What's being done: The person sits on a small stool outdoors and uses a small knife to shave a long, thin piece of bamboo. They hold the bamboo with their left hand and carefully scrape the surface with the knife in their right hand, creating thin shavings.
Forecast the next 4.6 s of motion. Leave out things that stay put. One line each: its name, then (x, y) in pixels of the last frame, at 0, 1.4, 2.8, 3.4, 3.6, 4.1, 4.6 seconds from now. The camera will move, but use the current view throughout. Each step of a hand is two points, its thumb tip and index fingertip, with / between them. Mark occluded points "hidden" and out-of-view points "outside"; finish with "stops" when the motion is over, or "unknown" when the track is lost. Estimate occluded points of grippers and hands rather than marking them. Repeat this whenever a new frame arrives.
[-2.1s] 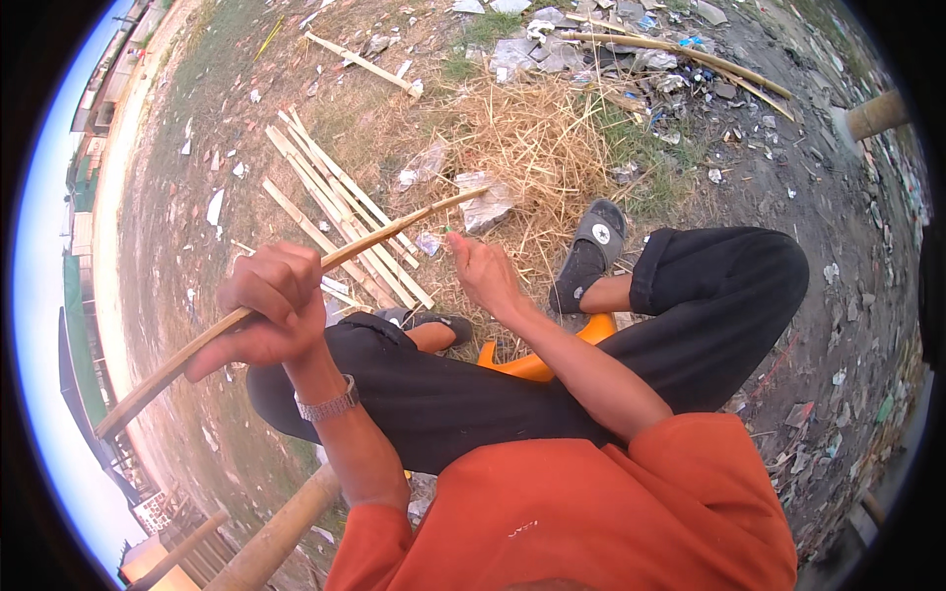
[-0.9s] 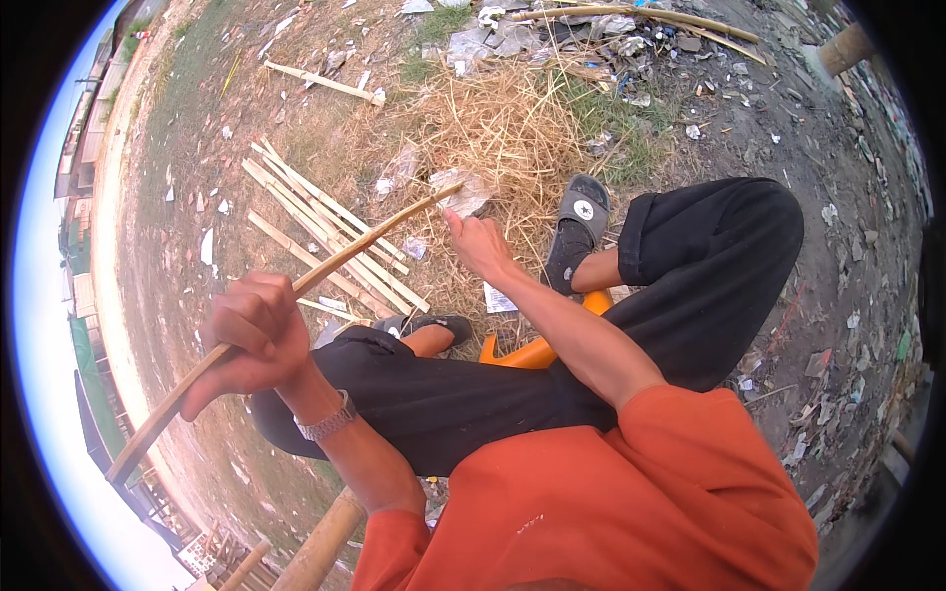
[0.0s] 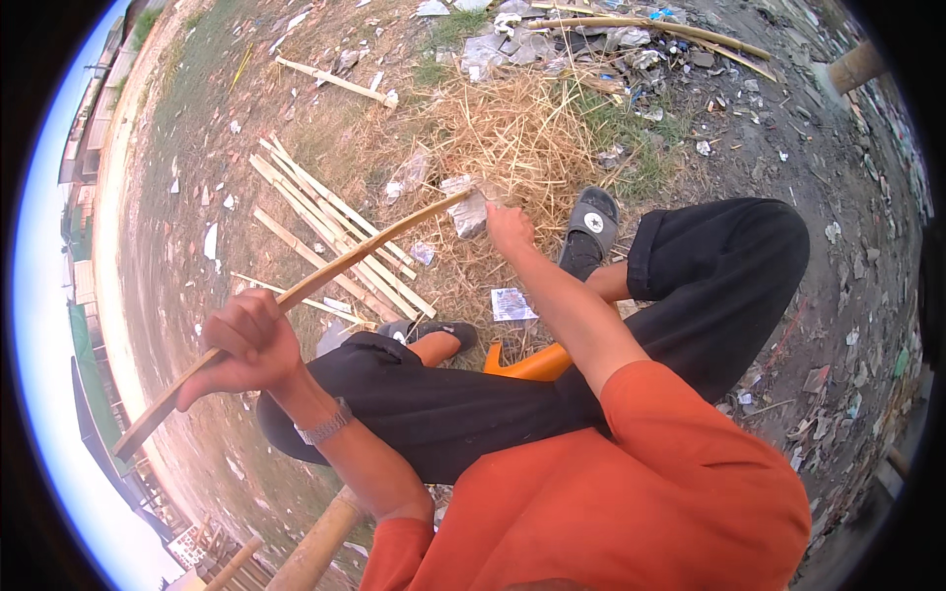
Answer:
long bamboo strip: (322, 276) (290, 301) (327, 276) (329, 268) (319, 276) (307, 294) (307, 293)
small green-handled knife: (482, 197) (443, 226) (459, 213) (485, 210) (472, 198) (418, 243) (414, 246)
left hand: (179, 413)/(243, 358) (205, 396)/(269, 340) (186, 411)/(253, 363) (181, 408)/(247, 361) (183, 405)/(245, 358) (193, 403)/(268, 348) (196, 400)/(270, 342)
right hand: (486, 201)/(501, 221) (456, 229)/(471, 259) (468, 218)/(483, 247) (493, 214)/(507, 237) (476, 207)/(491, 237) (425, 244)/(456, 282) (422, 251)/(445, 289)

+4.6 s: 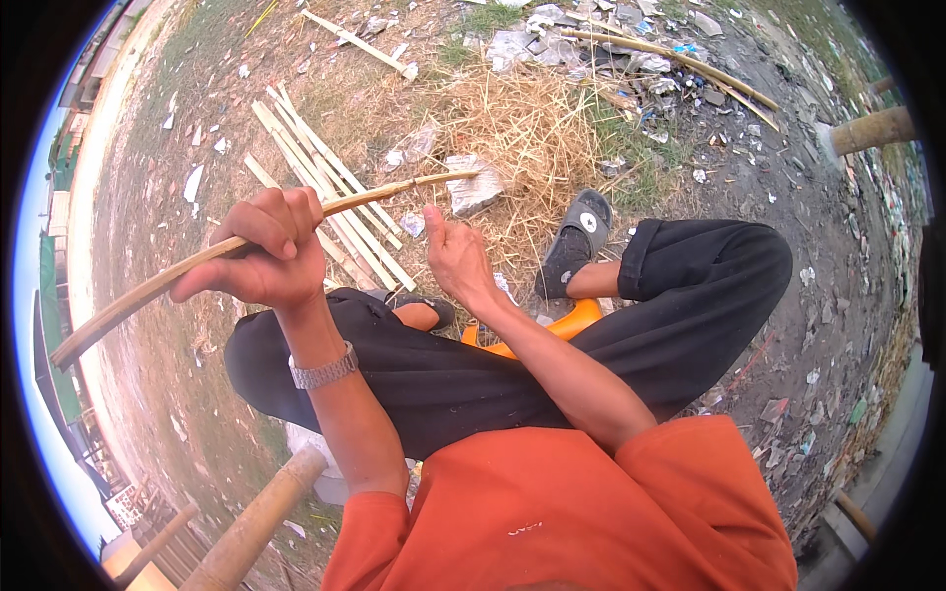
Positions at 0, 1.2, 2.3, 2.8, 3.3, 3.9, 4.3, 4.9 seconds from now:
long bamboo strip: (328, 208) (324, 204) (352, 193) (344, 191) (320, 189) (297, 201) (303, 196) (313, 193)
small green-handled knife: (423, 204) (442, 181) (460, 186) (462, 182) (480, 181) (434, 175) (458, 175) (470, 168)
left hand: (168, 307)/(269, 257) (165, 305)/(264, 253) (158, 296)/(261, 251) (150, 291)/(245, 250) (152, 273)/(247, 231) (153, 252)/(239, 223) stops
right hand: (432, 208)/(443, 254) (452, 192)/(460, 240) (468, 197)/(471, 233) (472, 190)/(472, 224) (486, 186)/(496, 208) (449, 180)/(456, 217) (462, 180)/(472, 210) (475, 174)/(487, 194)

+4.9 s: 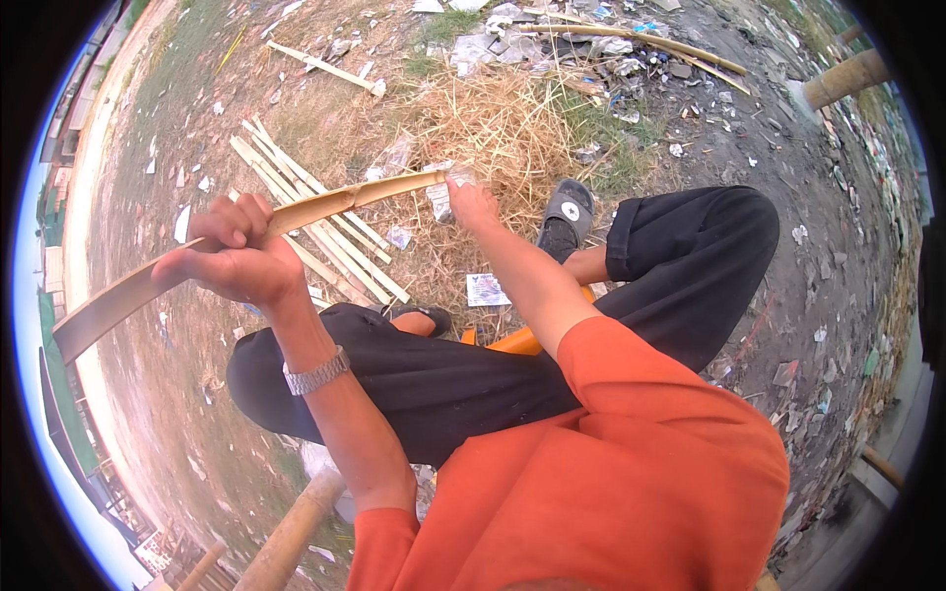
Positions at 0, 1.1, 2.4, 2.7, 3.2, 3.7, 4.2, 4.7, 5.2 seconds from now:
long bamboo strip: (290, 217) (298, 217) (284, 186) (286, 173) (254, 191) (267, 154) (279, 132) (285, 122) (291, 122)
small green-handled knife: (446, 176) (460, 191) (412, 171) (412, 178) (409, 166) (443, 166) (430, 150) (443, 169) (466, 185)
left hand: (149, 286)/(229, 249) (151, 320)/(227, 274) (143, 223)/(233, 202) (144, 202)/(231, 188) (149, 194)/(230, 182) (163, 117)/(242, 133) (179, 64)/(256, 92) (166, 56)/(245, 80) (161, 76)/(233, 96)
right hand: (452, 181)/(467, 199) (467, 196)/(476, 223) (424, 176)/(431, 221) (423, 183)/(435, 221) (416, 169)/(438, 194) (456, 179)/(468, 209) (441, 169)/(458, 202) (447, 173)/(462, 205) (468, 191)/(480, 217)

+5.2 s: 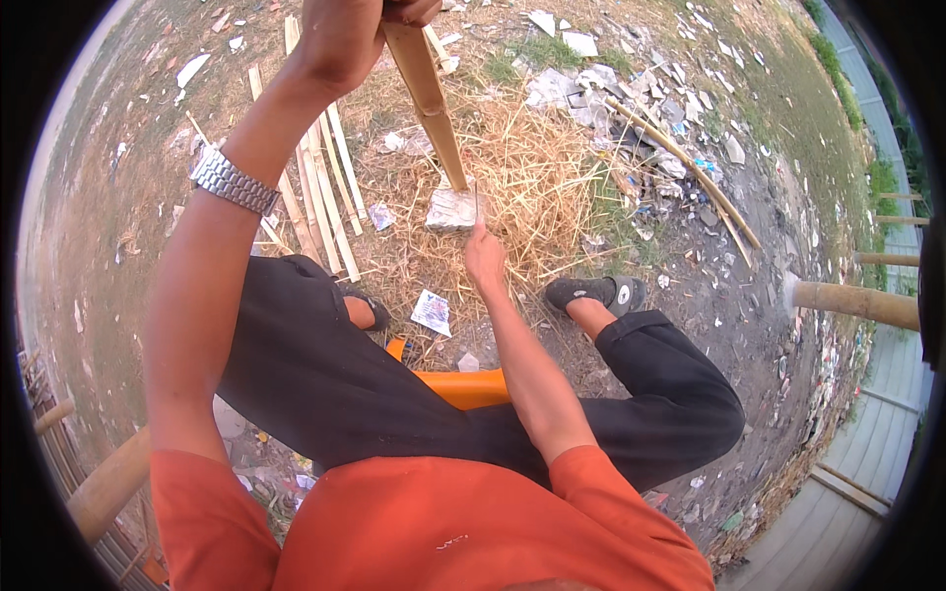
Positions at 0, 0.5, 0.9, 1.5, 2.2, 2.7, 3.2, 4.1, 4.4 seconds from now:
long bamboo strip: (418, 74) (426, 48) (422, 63) (355, 141) (375, 147) (369, 145) (389, 157) (385, 153) (361, 136)
small green-handled knife: (477, 208) (473, 201) (448, 172) (438, 174) (423, 178) (475, 232) (426, 180) (428, 177) (457, 219)
left hand: outside outside outside/(347, 33) (137, 107)/(260, 132) (138, 122)/(275, 146) (164, 100)/(280, 136) (183, 96)/(305, 137) (159, 114)/(288, 147) (137, 98)/(255, 126)
right hand: (477, 217)/(470, 243) (478, 203)/(470, 231) (449, 183)/(439, 210) (450, 195)/(429, 227) (431, 198)/(417, 234) (479, 249)/(470, 262) (442, 192)/(421, 241) (441, 191)/(420, 235) (459, 225)/(450, 255)

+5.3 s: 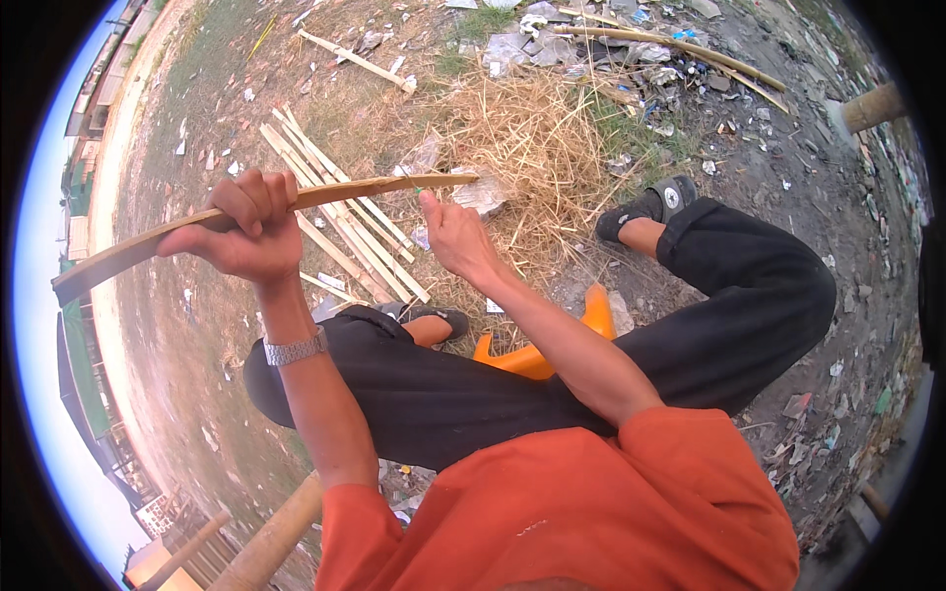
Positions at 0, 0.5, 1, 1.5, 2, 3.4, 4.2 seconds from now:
small green-handled knife: (417, 189) (428, 187) (444, 188) (456, 181) (476, 186) (492, 214) (458, 177)
left hand: (155, 260)/(242, 228) (154, 253)/(235, 224) (154, 262)/(235, 232) (149, 261)/(236, 227) (152, 267)/(239, 232) (153, 258)/(238, 226) (161, 222)/(240, 209)
right hand: (431, 193)/(441, 233) (437, 192)/(447, 226) (452, 198)/(458, 232) (461, 187)/(467, 224) (476, 190)/(479, 222) (496, 215)/(504, 237) (463, 188)/(471, 214)

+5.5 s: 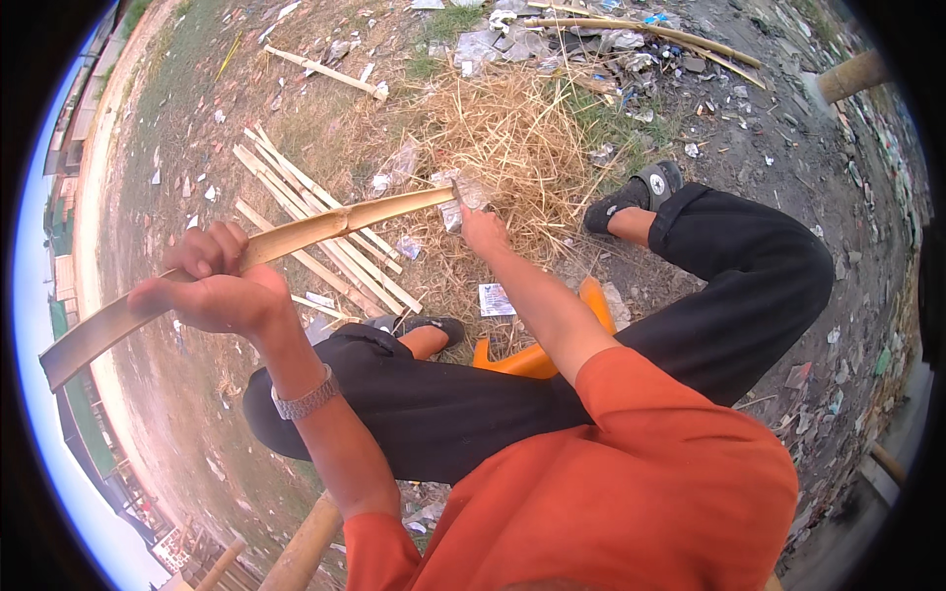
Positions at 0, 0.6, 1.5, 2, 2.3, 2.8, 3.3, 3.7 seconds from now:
long bamboo strip: (281, 239) (273, 241) (295, 249) (304, 244) (272, 246) (256, 258) (280, 258) (286, 245)
small green-handled knife: (457, 197) (449, 185) (434, 208) (465, 216) (465, 200) (398, 184) (461, 222) (431, 214)
left hand: (122, 306)/(197, 277) (130, 317)/(206, 274) (147, 352)/(229, 296) (149, 356)/(237, 298) (140, 339)/(216, 289) (145, 336)/(226, 291) stops
right hand: (466, 205)/(479, 224) (458, 191)/(467, 230) (445, 212)/(460, 251) (469, 219)/(480, 241) (470, 208)/(480, 231) (412, 197)/(442, 235) (467, 223)/(487, 250) (438, 219)/(458, 260)

